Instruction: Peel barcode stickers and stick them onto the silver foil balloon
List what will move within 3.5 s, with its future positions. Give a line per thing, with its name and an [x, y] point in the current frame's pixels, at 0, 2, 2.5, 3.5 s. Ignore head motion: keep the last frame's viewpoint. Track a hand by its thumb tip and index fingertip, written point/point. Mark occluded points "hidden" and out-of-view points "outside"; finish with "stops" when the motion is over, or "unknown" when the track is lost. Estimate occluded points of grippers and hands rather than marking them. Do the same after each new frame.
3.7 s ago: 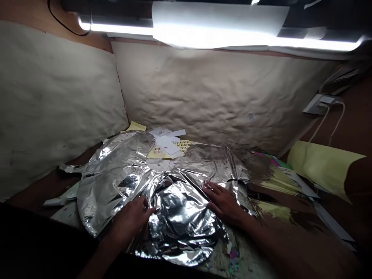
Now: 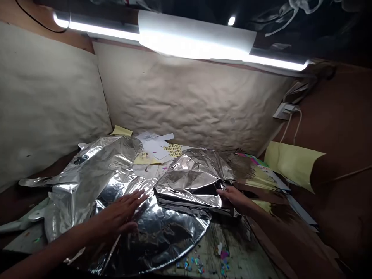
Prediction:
silver foil balloon: [191, 182] [186, 174] [192, 185] [193, 183]
left hand: [136, 222]/[147, 196] [165, 169]/[163, 176] [164, 185]/[163, 179] [179, 177]/[176, 178]

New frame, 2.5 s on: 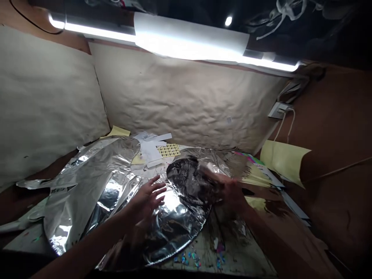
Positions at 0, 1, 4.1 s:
silver foil balloon: [189, 183] [188, 181] [175, 201]
left hand: [162, 184]/[161, 178] [176, 176]/[173, 176] [46, 232]/[4, 211]
right hand: [216, 179]/[209, 177] [194, 200]/[194, 177] [167, 213]/[162, 190]

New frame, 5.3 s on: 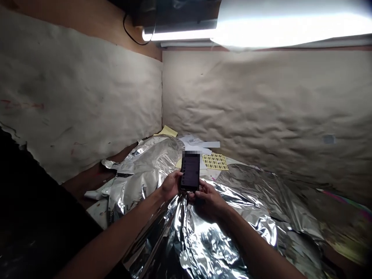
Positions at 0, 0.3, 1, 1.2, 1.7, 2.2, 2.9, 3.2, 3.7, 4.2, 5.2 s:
black smartphone: [191, 170] [191, 171] [191, 172] [189, 173] [184, 178] [183, 177] [185, 177] [189, 172] [190, 172] [189, 172] [183, 170]
right hand: [197, 193]/[190, 181] [197, 193]/[191, 181] [195, 194]/[192, 181] [195, 195]/[190, 182] [190, 199]/[185, 185] [189, 200]/[184, 184] [190, 199]/[185, 184] [195, 194]/[191, 180] [195, 194]/[191, 179] [194, 195]/[191, 179] [217, 176]/[215, 160]

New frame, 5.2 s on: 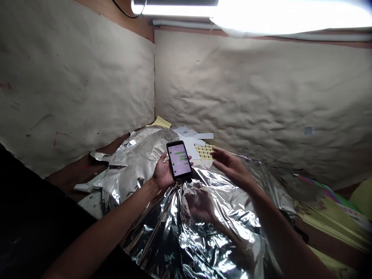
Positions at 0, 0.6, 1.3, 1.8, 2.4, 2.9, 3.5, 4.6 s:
black smartphone: [179, 160] [169, 159] [169, 157] [175, 154] [184, 159] [184, 159] [185, 159] [187, 161]
left hand: [169, 152]/[185, 152] [161, 150]/[176, 150] [160, 147]/[175, 148] [169, 151]/[180, 150] [177, 165]/[187, 156] [177, 166]/[186, 156] [177, 169]/[186, 156] [178, 176]/[186, 156]
right hand: [212, 164]/[211, 150] [270, 216]/[267, 203] [270, 219]/[266, 206] [268, 220]/[264, 206] [266, 221]/[263, 207] [265, 221]/[261, 208] [265, 221]/[261, 210] [263, 222]/[258, 211]

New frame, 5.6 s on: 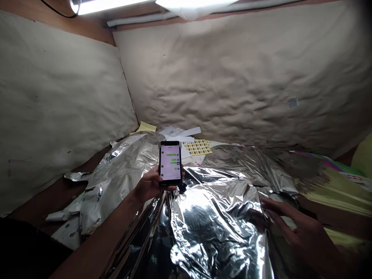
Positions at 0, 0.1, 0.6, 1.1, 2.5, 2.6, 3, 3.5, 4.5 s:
left hand: [163, 181]/[170, 157] [163, 181]/[171, 157] [163, 182]/[171, 158] [163, 182]/[173, 158] [164, 182]/[171, 158] [164, 182]/[172, 158] [164, 182]/[172, 158] [172, 182]/[178, 164] [172, 185]/[180, 170]

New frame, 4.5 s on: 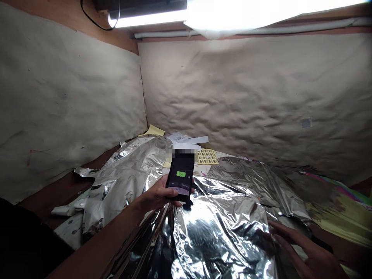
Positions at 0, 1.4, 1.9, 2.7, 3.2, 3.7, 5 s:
black smartphone: [181, 175] [181, 175] [173, 181] [174, 177] [171, 176] [177, 180] [180, 186]
left hand: [179, 194]/[188, 178] [179, 192]/[188, 178] [165, 164]/[182, 170] [165, 166]/[179, 168] [159, 165]/[176, 168] [173, 186]/[182, 171] [172, 171]/[188, 175]

